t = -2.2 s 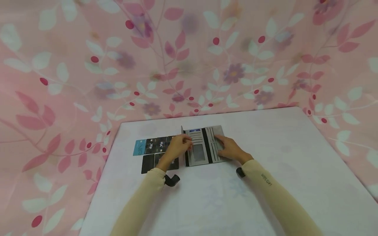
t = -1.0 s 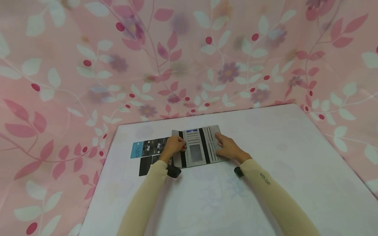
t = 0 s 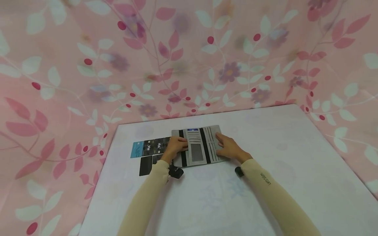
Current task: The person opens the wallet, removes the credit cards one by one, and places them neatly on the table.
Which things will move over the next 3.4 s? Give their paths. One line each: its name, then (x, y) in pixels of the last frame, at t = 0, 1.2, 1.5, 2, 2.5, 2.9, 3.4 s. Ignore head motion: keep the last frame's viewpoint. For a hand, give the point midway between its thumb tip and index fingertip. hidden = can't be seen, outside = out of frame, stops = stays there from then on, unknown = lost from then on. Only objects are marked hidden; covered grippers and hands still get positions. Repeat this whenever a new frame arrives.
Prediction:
black VIP card: hidden (151, 155) (137, 164) (132, 168) (134, 167) (134, 168) hidden
left hand: (187, 143) (145, 152) (130, 163) (125, 169) (125, 167) (125, 163) (167, 129)

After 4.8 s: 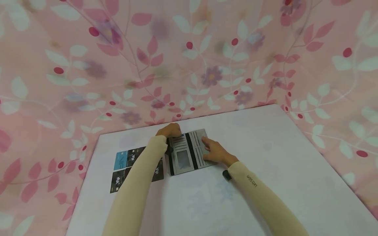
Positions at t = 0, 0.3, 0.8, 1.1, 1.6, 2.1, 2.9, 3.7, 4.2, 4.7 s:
dark blue card: hidden hidden (177, 134) (178, 131) (178, 132) (166, 125) (150, 136) stops
left hand: (175, 134) (178, 136) (175, 132) (173, 127) (172, 131) (158, 120) (143, 133) (151, 127) (170, 145) (171, 153)

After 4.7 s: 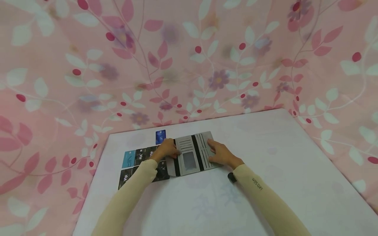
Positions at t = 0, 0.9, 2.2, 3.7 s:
white card: hidden hidden (156, 147) (148, 138)
left hand: (177, 153) (183, 154) (151, 144) (147, 138)

